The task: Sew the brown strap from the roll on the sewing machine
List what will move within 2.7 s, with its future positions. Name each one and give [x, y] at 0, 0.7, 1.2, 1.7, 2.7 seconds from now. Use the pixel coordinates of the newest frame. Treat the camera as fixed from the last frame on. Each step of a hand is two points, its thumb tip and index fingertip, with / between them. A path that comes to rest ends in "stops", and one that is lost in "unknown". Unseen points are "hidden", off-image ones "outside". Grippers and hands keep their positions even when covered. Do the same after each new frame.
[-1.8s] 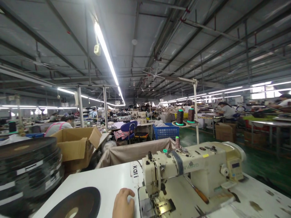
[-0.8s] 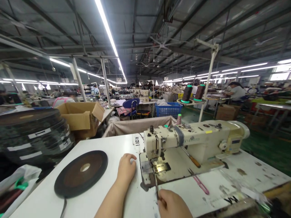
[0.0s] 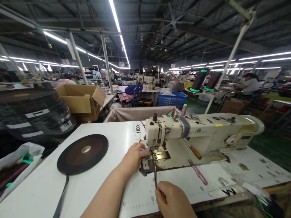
brown strap: [156, 174] [155, 177] [155, 176] [155, 174] [155, 182]
left hand: [140, 155]/[150, 155] [140, 156]/[150, 156] [141, 157]/[150, 156] [139, 155]/[146, 153] [139, 153]/[143, 153]
right hand: [161, 191]/[161, 200] [159, 196]/[163, 208] [159, 196]/[164, 206] [161, 192]/[164, 201] [158, 203]/[167, 217]

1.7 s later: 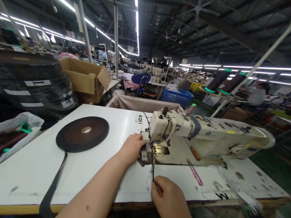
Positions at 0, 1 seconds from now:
brown strap: [153, 167] [153, 174]
right hand: [156, 184]/[158, 193] [154, 195]/[161, 209]

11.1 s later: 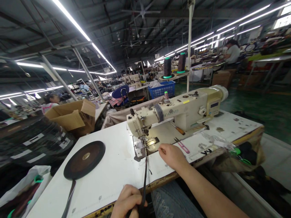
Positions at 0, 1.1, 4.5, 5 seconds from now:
brown strap: [145, 176] [148, 166] [147, 143] [139, 149]
pink thread snips: [183, 146] [165, 149] hidden hidden
left hand: [138, 204]/[146, 207] [134, 165]/[136, 163] [131, 126]/[129, 126] [113, 137]/[112, 140]
right hand: [161, 148]/[162, 152] [167, 150]/[168, 151] unknown

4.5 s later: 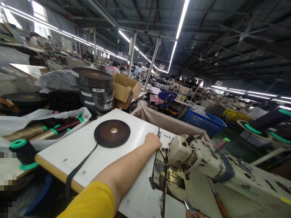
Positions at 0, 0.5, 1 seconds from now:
brown strap: [165, 173] [166, 184] [166, 189]
left hand: [162, 140]/[159, 137] [148, 142]/[144, 143] [135, 148]/[133, 148]

